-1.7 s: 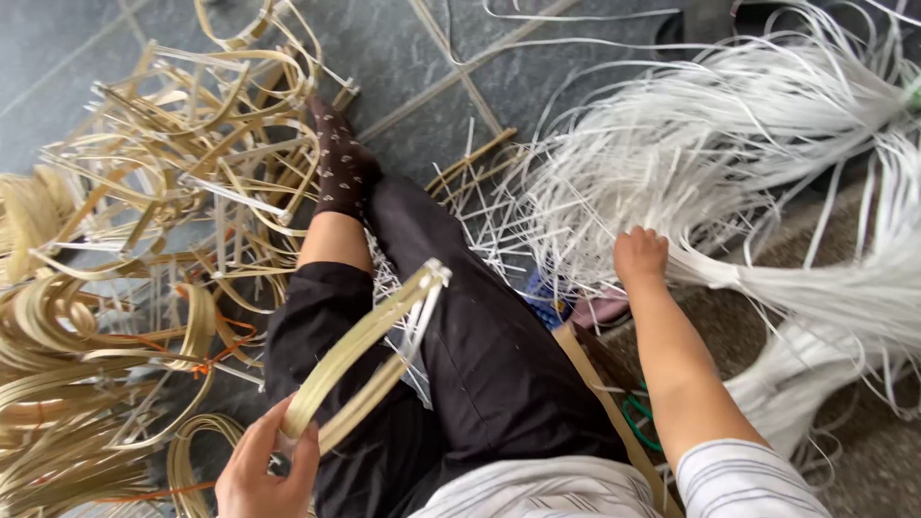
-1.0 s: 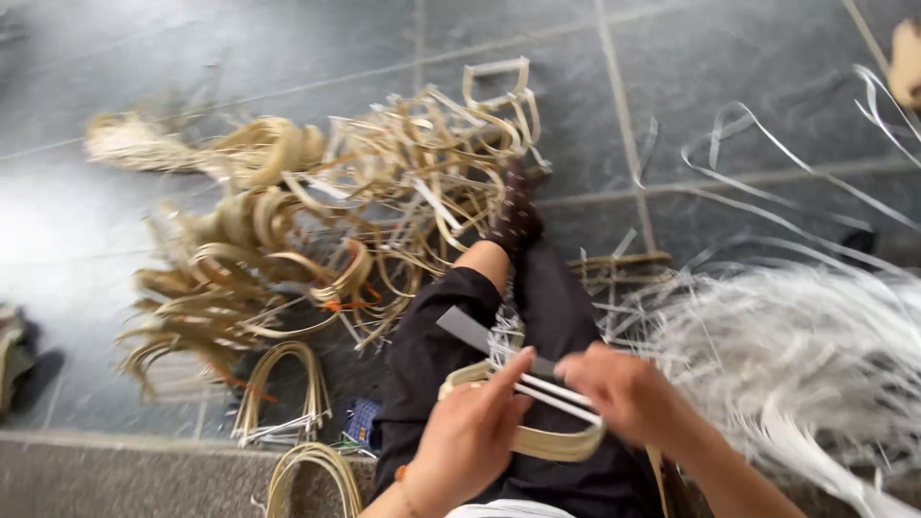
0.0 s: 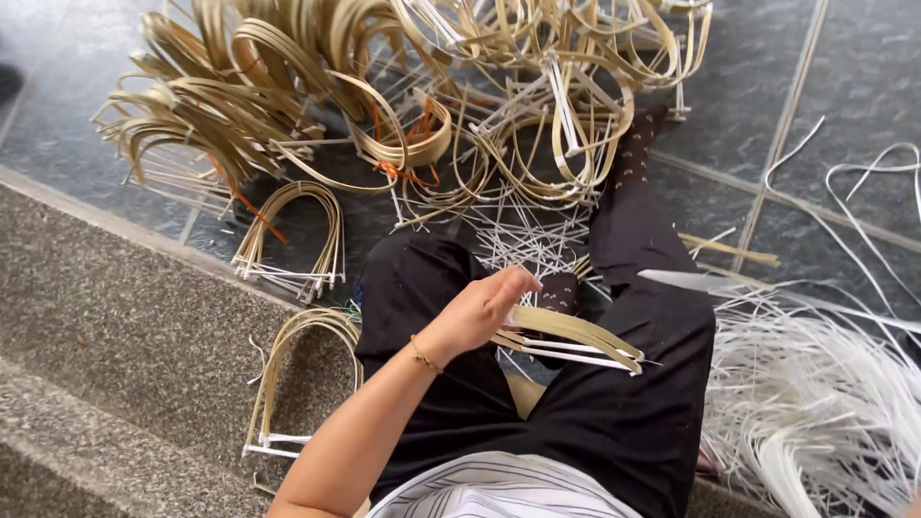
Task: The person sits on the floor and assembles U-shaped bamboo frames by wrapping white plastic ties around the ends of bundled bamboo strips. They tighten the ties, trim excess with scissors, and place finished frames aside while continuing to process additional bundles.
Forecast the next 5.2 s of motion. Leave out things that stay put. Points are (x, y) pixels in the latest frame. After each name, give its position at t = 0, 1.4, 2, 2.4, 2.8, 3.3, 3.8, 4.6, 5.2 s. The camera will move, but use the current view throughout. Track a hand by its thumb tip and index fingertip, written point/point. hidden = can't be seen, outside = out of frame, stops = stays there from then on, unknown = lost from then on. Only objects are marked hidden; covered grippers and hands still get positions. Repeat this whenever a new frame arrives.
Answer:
U-shaped bamboo frame with white crossbars: (564, 334) (569, 348) (569, 333) (579, 343) (576, 348) (557, 341) (581, 348) stops
white plastic tie strip: (691, 283) (617, 226) (643, 272) (587, 429) (528, 323) (527, 330) (523, 320) (554, 325) (580, 427)
left hand: (521, 278)/(531, 285) (536, 357)/(553, 333) (542, 344)/(549, 328) (548, 348)/(555, 325) (544, 369)/(558, 326) (544, 359)/(545, 334) (549, 361)/(556, 330) (554, 333)/(544, 336) (550, 353)/(556, 331)

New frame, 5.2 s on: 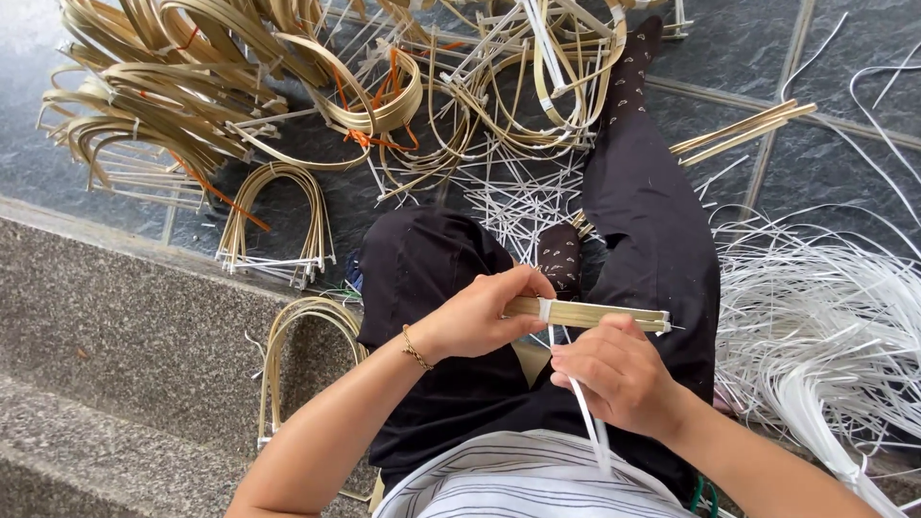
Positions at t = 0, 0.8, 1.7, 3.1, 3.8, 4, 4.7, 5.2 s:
U-shaped bamboo frame with white crossbars: (576, 314) (585, 313) (568, 303) (508, 224) (576, 259) (590, 259) (576, 255) (644, 280)
white plastic tie strip: (583, 406) (622, 194) (657, 260) (669, 166) (719, 245) (668, 313) (690, 270) (728, 341)
left hand: (545, 327)/(549, 303) (544, 326)/(554, 302) (544, 330)/(554, 285) (497, 279)/(507, 280) (527, 297)/(546, 306) (529, 296)/(546, 308) (526, 302)/(540, 308) (544, 311)/(555, 319)
right hand: (553, 373)/(562, 363) (628, 232)/(638, 242) (550, 263)/(557, 279) (746, 276)/(736, 266) (558, 309)/(554, 286) (550, 313)/(548, 292) (552, 340)/(540, 324) (551, 358)/(538, 346)

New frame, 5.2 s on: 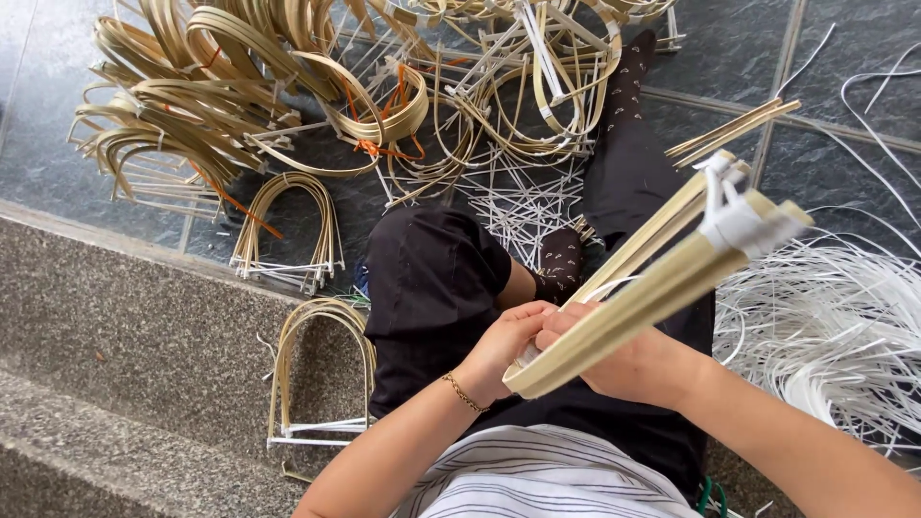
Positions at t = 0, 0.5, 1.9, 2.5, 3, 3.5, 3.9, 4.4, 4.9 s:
U-shaped bamboo frame with white crossbars: (648, 281) (524, 207) (555, 217) (498, 231) (540, 252) (642, 253) (668, 285) (554, 199) (532, 203)
white plastic tie strip: (734, 334) (671, 402) (631, 354) (640, 389) (632, 419) (648, 420) (654, 445) (599, 355) (681, 303)
green-handled scissors: (711, 498) hidden (714, 462) (669, 442) (687, 435) outside hidden hidden hidden
left hand: (550, 313)/(562, 321) (533, 268)/(538, 276) (545, 272)/(552, 271) (545, 295)/(574, 277) (583, 336)/(595, 300) (592, 325)/(600, 309) (588, 348)/(602, 327) (562, 281)/(572, 265) (539, 274)/(546, 257)
right hand: (561, 358)/(547, 345) (603, 338)/(604, 314) (712, 467)/(724, 445) (692, 435)/(639, 430) (692, 442)/(671, 436) (706, 412)/(739, 390) (629, 241)/(697, 175) (598, 328)/(586, 315) (848, 329)/(850, 334)

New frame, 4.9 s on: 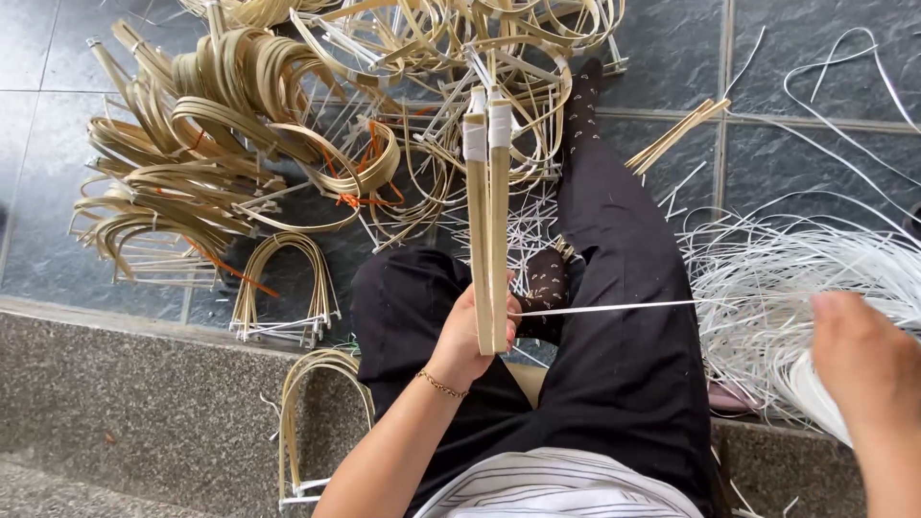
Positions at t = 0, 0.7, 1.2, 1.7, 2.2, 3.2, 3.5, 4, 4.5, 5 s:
U-shaped bamboo frame with white crossbars: (489, 230) (544, 298) (529, 326) (526, 341) (514, 338) (536, 341) (527, 331) (523, 351) (540, 345) (530, 350)
white plastic tie strip: (648, 305) (706, 186) (575, 231) (590, 439) (566, 450) (518, 278) (514, 325) (535, 369) (510, 275) (531, 317)
left hand: (506, 297)/(511, 279) (523, 337)/(486, 332) (508, 320)/(509, 329) (509, 343)/(500, 349) (509, 357)/(510, 323) (507, 353)/(513, 329) (509, 342)/(511, 321) (502, 363)/(522, 340) (515, 368)/(521, 328) (509, 366)/(510, 342)
right hand: (812, 308)/(816, 312) (607, 241)/(596, 235) (555, 279)/(546, 282) (525, 370)/(531, 372) (520, 365)/(520, 360) (535, 301)/(540, 312) (506, 373)/(505, 374) (533, 320)/(532, 335) (505, 295)/(518, 321) (559, 335)/(559, 349)

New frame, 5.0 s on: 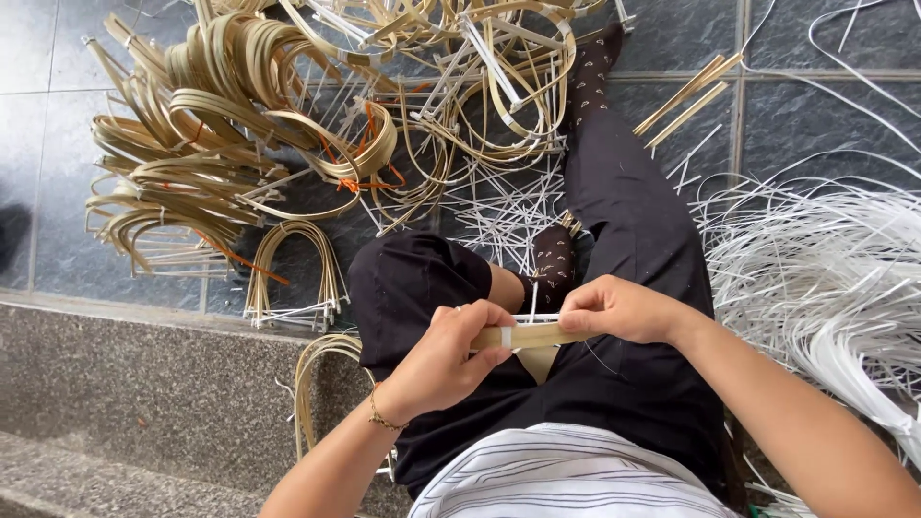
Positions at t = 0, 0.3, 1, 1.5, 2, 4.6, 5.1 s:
U-shaped bamboo frame with white crossbars: (532, 335) (525, 331) (540, 314) (534, 328) (527, 310) hidden hidden
white plastic tie strip: (532, 302) (524, 301) (557, 417) (520, 258) (523, 362) hidden (635, 231)
left hand: (509, 352)/(508, 329) (499, 347)/(501, 323) (508, 331)/(508, 307) (514, 355)/(511, 313) (514, 326)/(516, 302) unknown
right hand: (563, 320)/(565, 333) (551, 325)/(556, 337) (520, 386)/(519, 374) (510, 266)/(518, 284) (540, 331)/(535, 327) (633, 184)/(622, 182) (716, 238)/(693, 263)

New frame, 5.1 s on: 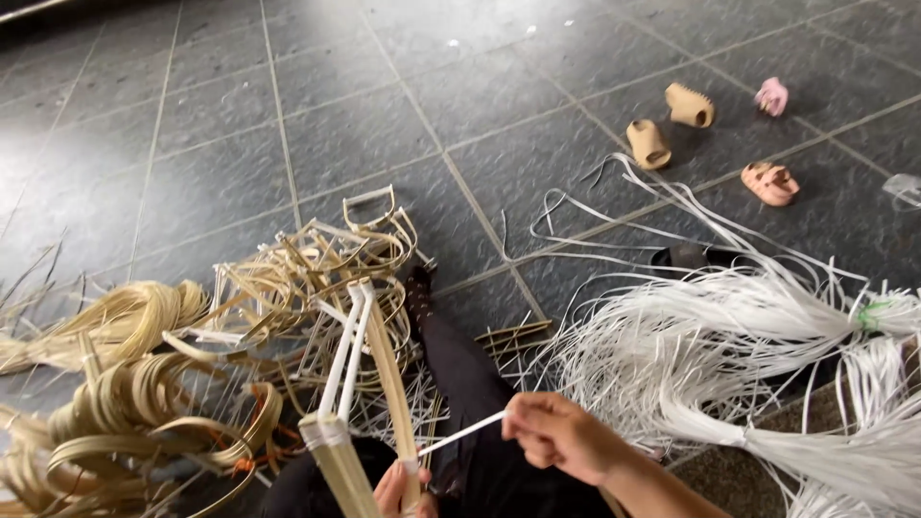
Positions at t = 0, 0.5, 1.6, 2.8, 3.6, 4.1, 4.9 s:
U-shaped bamboo frame with white crossbars: hidden (413, 430) (458, 438) (438, 413) stops
right hand: (517, 412)/(514, 437) (475, 445)/(471, 436) (447, 485)/(443, 469) (444, 474)/(428, 459) (437, 481)/(436, 466) (422, 477)/(424, 465) (438, 505)/(436, 494)

